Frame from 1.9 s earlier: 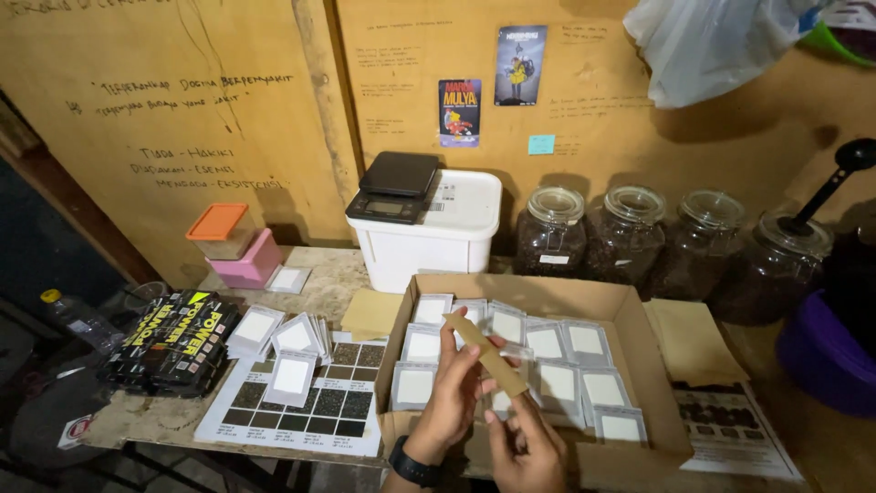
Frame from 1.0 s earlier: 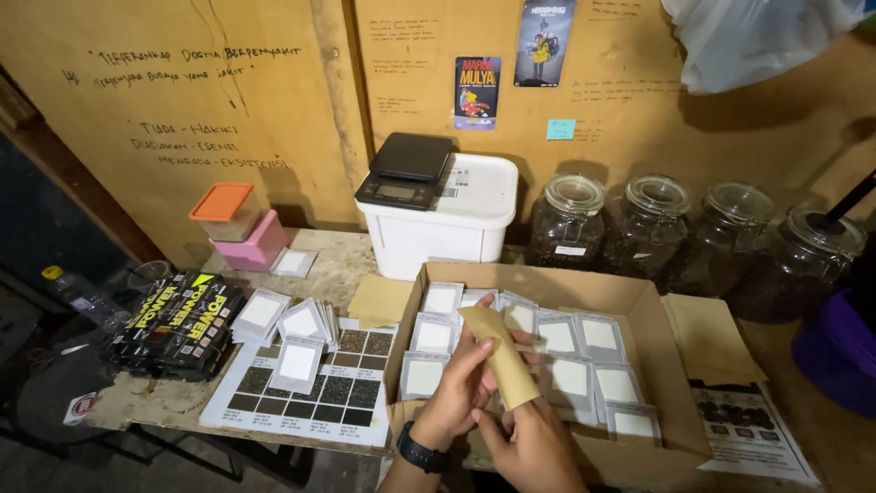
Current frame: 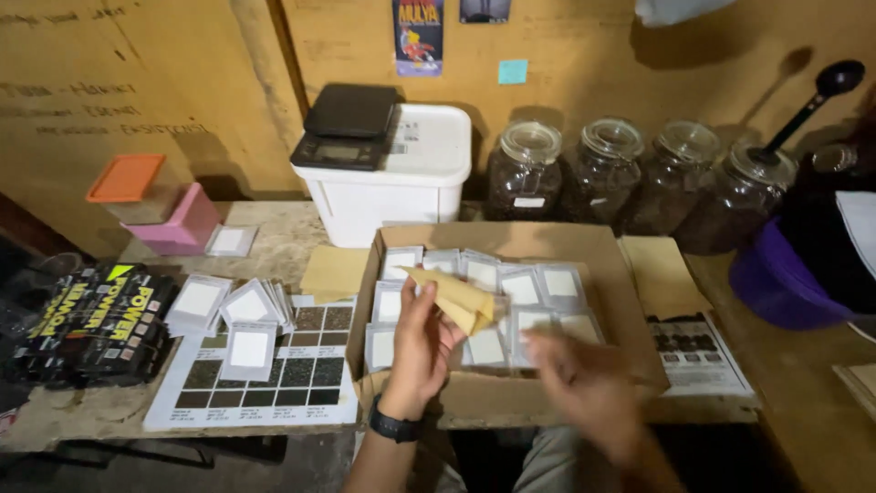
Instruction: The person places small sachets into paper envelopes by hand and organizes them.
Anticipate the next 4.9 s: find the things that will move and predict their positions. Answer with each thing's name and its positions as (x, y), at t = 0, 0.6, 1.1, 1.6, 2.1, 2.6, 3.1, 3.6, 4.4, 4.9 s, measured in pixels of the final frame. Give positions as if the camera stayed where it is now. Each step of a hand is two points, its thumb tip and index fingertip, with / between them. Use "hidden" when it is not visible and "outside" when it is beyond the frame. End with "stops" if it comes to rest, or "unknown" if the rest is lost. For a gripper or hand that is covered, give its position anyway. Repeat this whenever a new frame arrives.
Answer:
white sachet with grey border: (580, 330) (587, 366) (581, 330) (538, 311) (538, 325) (501, 315) (492, 312) (484, 317) (493, 324) hidden
left hand: (433, 286)/(434, 272) (427, 287)/(437, 283) (428, 287)/(436, 283) (424, 285)/(427, 282) (424, 287)/(424, 278) (425, 292)/(412, 277) (424, 290)/(410, 271) (423, 289)/(417, 275) (427, 292)/(438, 271) (440, 298)/(446, 269)
right hand: (544, 360)/(537, 339) (599, 381)/(591, 354) (585, 306)/(583, 309) (559, 320)/(604, 323) (536, 303)/(548, 282) (494, 324)/(506, 316) (493, 320)/(484, 314) (497, 343)/(476, 321) (495, 337)/(494, 329) (473, 350)/(475, 313)

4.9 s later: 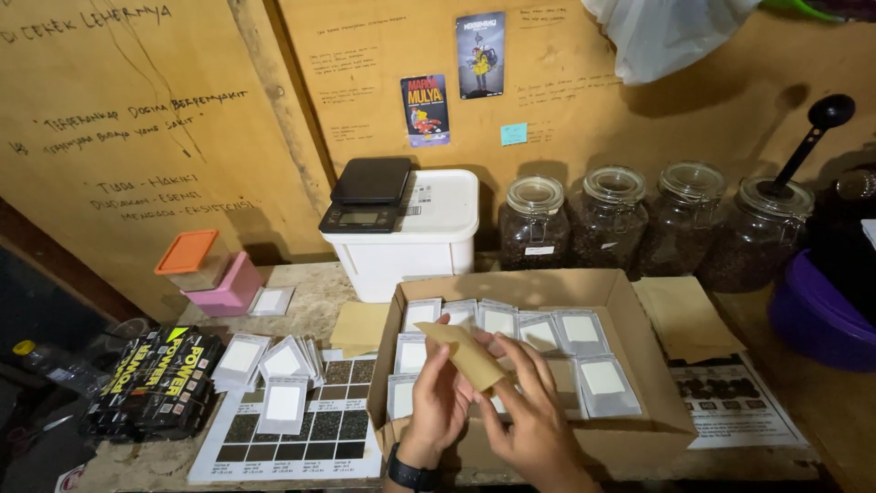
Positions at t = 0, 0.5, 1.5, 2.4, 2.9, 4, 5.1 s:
tan paper envelope: (465, 355) (508, 352) (519, 361) (515, 392) (511, 375) (509, 381) (516, 393)
left hand: (447, 345)/(454, 317) (489, 355)/(495, 342) (513, 368)/(521, 372) (526, 384)/(527, 373) (530, 401)/(521, 365) (514, 378)/(521, 372) (516, 380)/(530, 380)
right hand: (479, 396)/(479, 358) (538, 370)/(532, 353) (522, 380)/(515, 361) (525, 381)/(506, 371) (531, 371)/(538, 401) (525, 383)/(563, 408) (533, 371)/(536, 401)

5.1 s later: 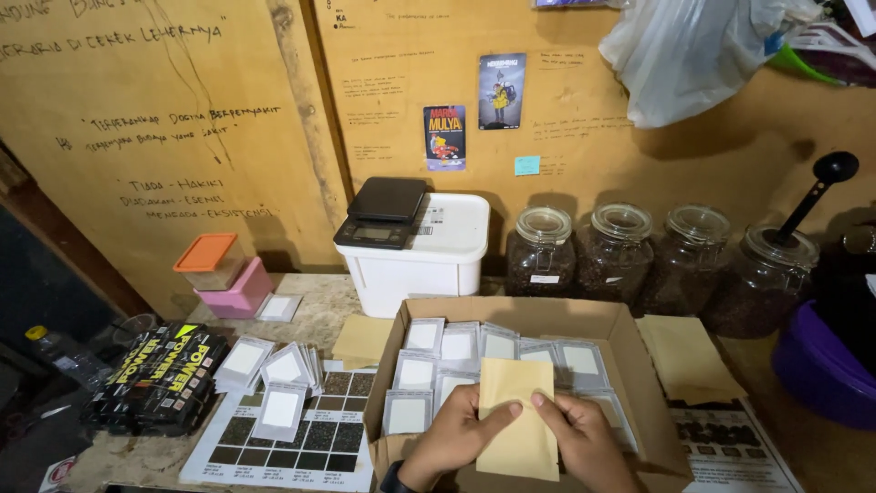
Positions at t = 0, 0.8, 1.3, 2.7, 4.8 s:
tan paper envelope: (517, 418) (514, 419) (523, 405) (525, 405) outside
right hand: (536, 398)/(537, 429) (517, 431)/(521, 444) (526, 413)/(514, 405) (544, 399)/(566, 434) outside

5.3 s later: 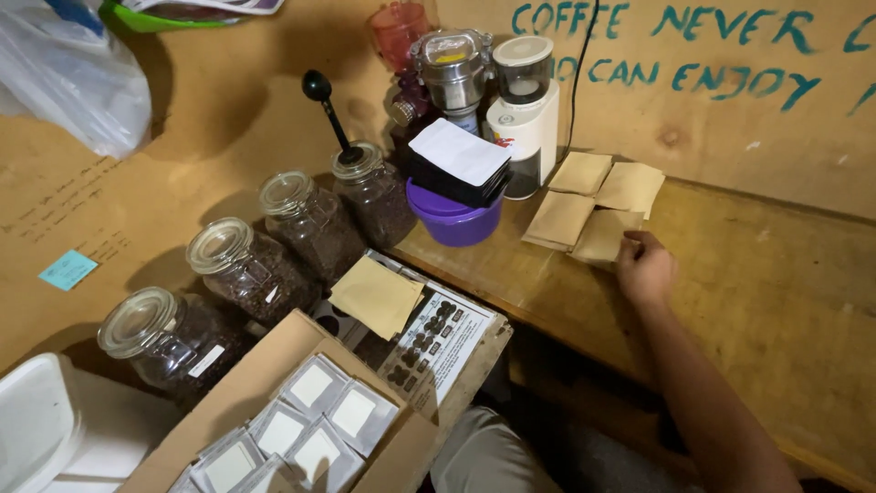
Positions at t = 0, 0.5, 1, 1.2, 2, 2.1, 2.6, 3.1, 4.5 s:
tan paper envelope: (375, 296) (375, 296) (368, 292) (364, 292) (305, 334) (277, 405) outside outside outside
right hand: (630, 243)/(625, 237) (560, 268)/(558, 254) (381, 327)/(369, 293) (374, 325)/(365, 298) (329, 313)/(355, 324) (298, 377)/(297, 366) (275, 483)/outside outside outside

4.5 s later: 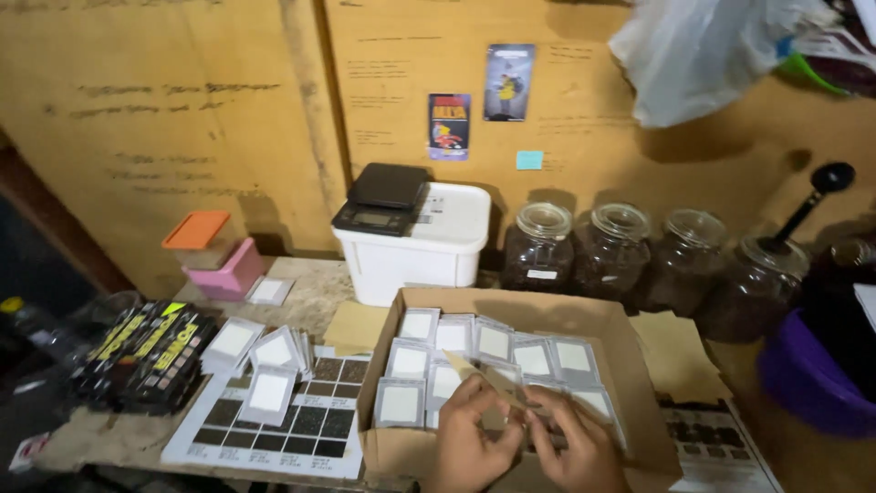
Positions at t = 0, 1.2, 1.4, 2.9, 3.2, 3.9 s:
tan paper envelope: (482, 379) (466, 397) (474, 404) (479, 381) (435, 355) (438, 358)
left hand: (513, 414)/(510, 422) (458, 370)/(445, 330) (470, 381)/(451, 335) (458, 373)/(445, 325) (395, 338)/(418, 325) (396, 339)/(420, 330)
right hand: (532, 415)/(527, 396) (514, 435)/(503, 436) (493, 443)/(499, 430) (502, 462)/(499, 425) (552, 411)/(548, 386) (552, 428)/(551, 382)

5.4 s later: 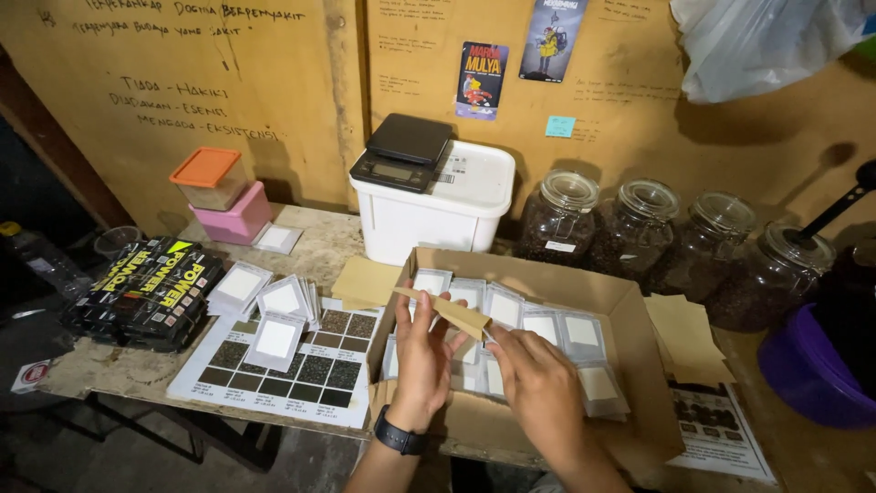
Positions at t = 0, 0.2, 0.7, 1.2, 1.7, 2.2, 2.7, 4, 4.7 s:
tan paper envelope: (449, 312) (448, 311) (450, 311) (451, 311) (449, 312) (447, 312) (473, 324) (544, 349) (531, 362)
left hand: (421, 298)/(413, 277) (422, 297)/(413, 277) (423, 297)/(415, 276) (425, 299)/(415, 276) (414, 295)/(424, 281) (419, 295)/(435, 285) (448, 302)/(461, 291) (554, 367)/(556, 351) (543, 364)/(536, 359)
right hand: (490, 350)/(493, 326) (493, 349)/(490, 328) (505, 350)/(498, 334) (510, 349)/(499, 333) (504, 350)/(505, 336) (484, 357)/(487, 334) (475, 365)/(480, 325) (547, 352)/(543, 334) (539, 347)/(559, 379)

